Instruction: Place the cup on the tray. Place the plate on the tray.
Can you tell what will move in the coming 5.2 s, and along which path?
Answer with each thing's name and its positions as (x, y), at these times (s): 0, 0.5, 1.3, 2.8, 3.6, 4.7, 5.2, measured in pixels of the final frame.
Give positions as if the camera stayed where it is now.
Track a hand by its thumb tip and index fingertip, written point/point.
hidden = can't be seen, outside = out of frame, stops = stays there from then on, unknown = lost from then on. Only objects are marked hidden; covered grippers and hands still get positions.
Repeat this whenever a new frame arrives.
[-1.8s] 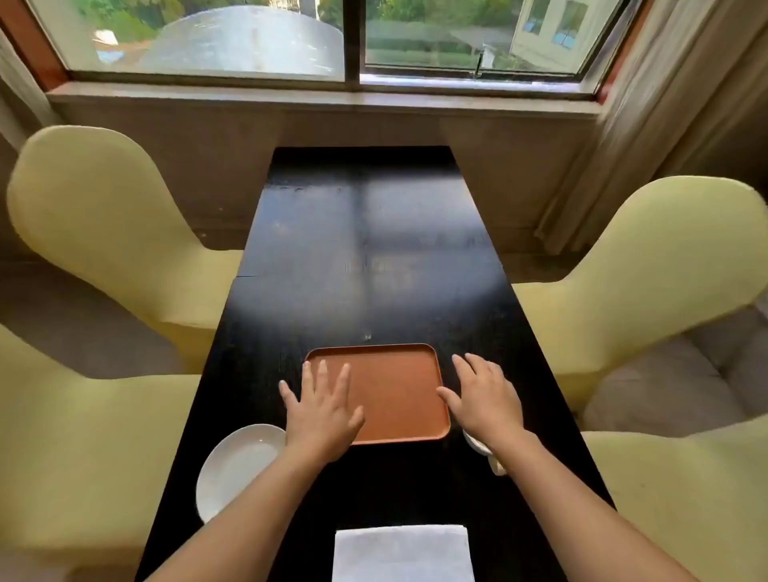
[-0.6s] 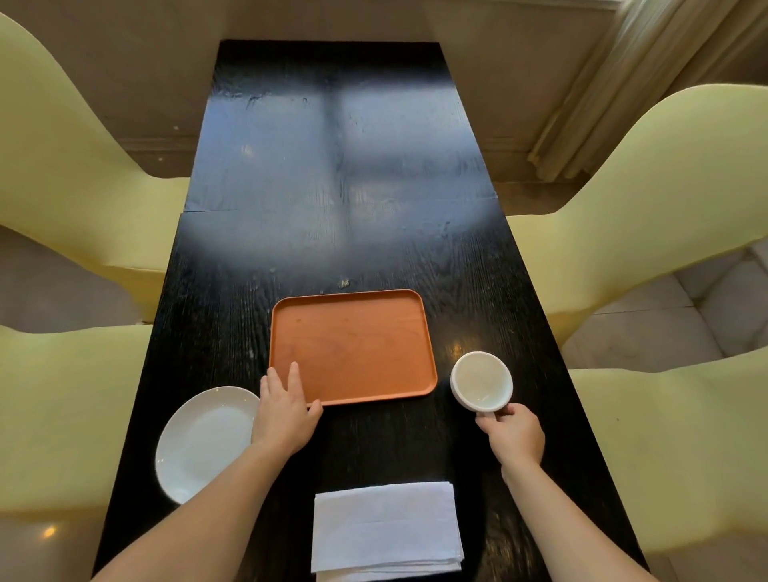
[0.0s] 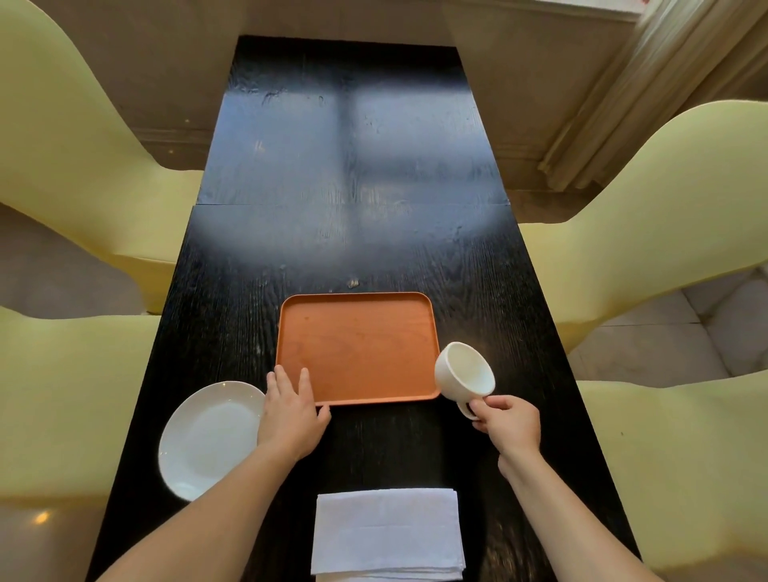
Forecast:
white cup: (463, 373) (419, 326) (407, 313) stops
white plate: (214, 439) (214, 439) (214, 439) (243, 405) (315, 345) stops
left hand: (324, 398)/(296, 365) (333, 396)/(297, 364) (329, 394)/(296, 364) (195, 476)/(149, 456) (221, 455)/(176, 432) (328, 512)/(314, 473) (322, 508)/(328, 504)
right hand: (473, 403)/(480, 401) (425, 348)/(435, 348) (419, 341)/(429, 332) (305, 400)/(299, 400) (356, 368)/(358, 365) (399, 494)/(397, 485) (391, 528)/(387, 517)

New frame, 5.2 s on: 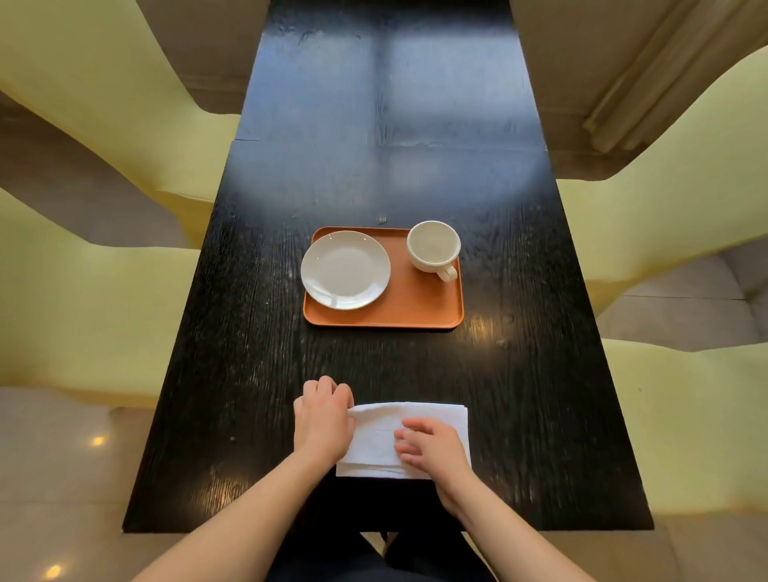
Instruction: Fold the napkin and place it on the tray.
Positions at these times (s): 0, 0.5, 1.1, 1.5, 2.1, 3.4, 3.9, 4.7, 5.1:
white cloth napkin: (397, 439) (399, 437) (399, 438) (430, 448) (433, 436) (436, 438) (432, 441) (435, 384) (426, 367)
left hand: (343, 409)/(348, 407) (353, 437)/(347, 419) (366, 447)/(361, 422) (432, 442)/(423, 412) (425, 446)/(412, 421) (426, 467)/(433, 427) (420, 453)/(397, 406) (442, 410)/(408, 393) (421, 390)/(412, 376)
right hand: (405, 431)/(401, 423) (406, 442)/(400, 431) (398, 405)/(395, 404) (403, 394)/(409, 393) (455, 406)/(455, 405) (465, 422)/(456, 394) (463, 424)/(456, 418) (465, 382)/(461, 381) (458, 375)/(454, 374)

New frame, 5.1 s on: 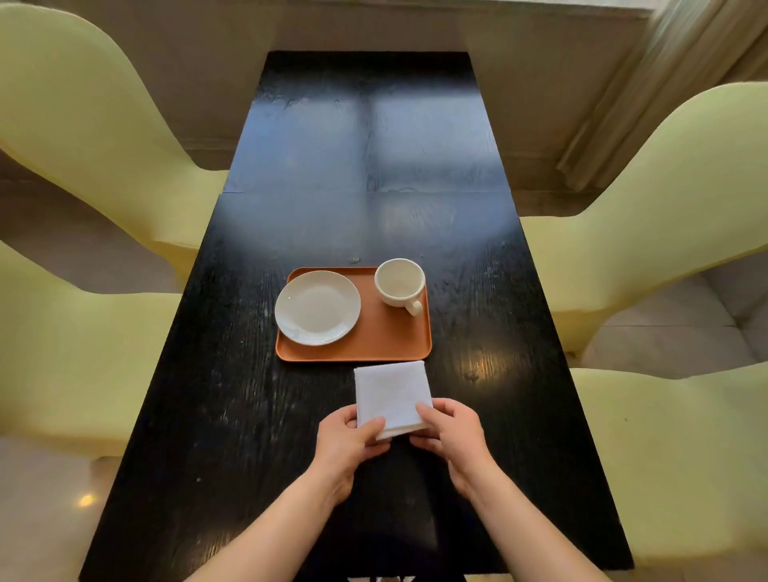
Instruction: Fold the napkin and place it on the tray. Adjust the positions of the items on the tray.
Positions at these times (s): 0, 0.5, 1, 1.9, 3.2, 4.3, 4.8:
white cloth napkin: (392, 398) (383, 345) (384, 322) (376, 322) (365, 318) stops
left hand: (383, 420)/(375, 408) (370, 364)/(363, 354) (366, 344)/(368, 337) (294, 350)/(284, 329) (308, 358)/(275, 330) (299, 352)/(274, 337) (298, 356)/(274, 339)
right hand: (419, 404)/(416, 404) (405, 362)/(409, 362) (402, 348)/(409, 348) (417, 318)/(425, 312) (406, 295)/(404, 310) (406, 291)/(406, 306) (407, 291)/(406, 302)

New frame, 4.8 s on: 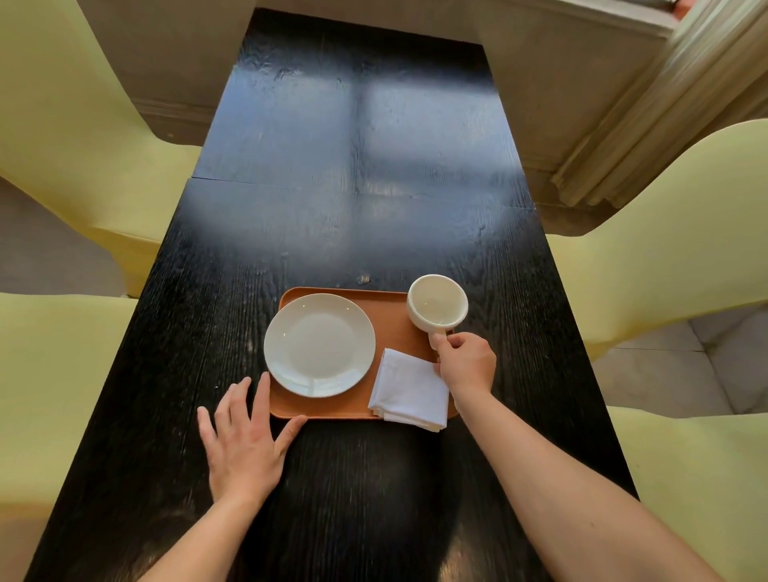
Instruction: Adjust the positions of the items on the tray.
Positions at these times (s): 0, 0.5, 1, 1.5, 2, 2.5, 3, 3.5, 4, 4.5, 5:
white cloth napkin: (409, 390) (409, 390) (409, 390) (409, 390) (409, 390) (409, 390) (416, 386) (425, 380) stops
left hand: (297, 416)/(262, 384) (276, 385)/(250, 355) (284, 359)/(292, 336) (281, 355)/(292, 336) (284, 349)/(285, 322) (280, 350)/(268, 321) (363, 410)/(363, 382) (393, 415)/(393, 404) (388, 413)/(383, 378) (382, 433)/(390, 381) (389, 429)/(394, 379)
right hand: (437, 330)/(436, 344) (392, 349)/(394, 335) (377, 339)/(366, 343) (375, 341)/(372, 331) (377, 339)/(373, 328) (381, 342)/(382, 323) (451, 388)/(459, 378) (443, 383)/(446, 366) (445, 391)/(453, 371) (444, 401)/(449, 389) (450, 396)/(456, 378)

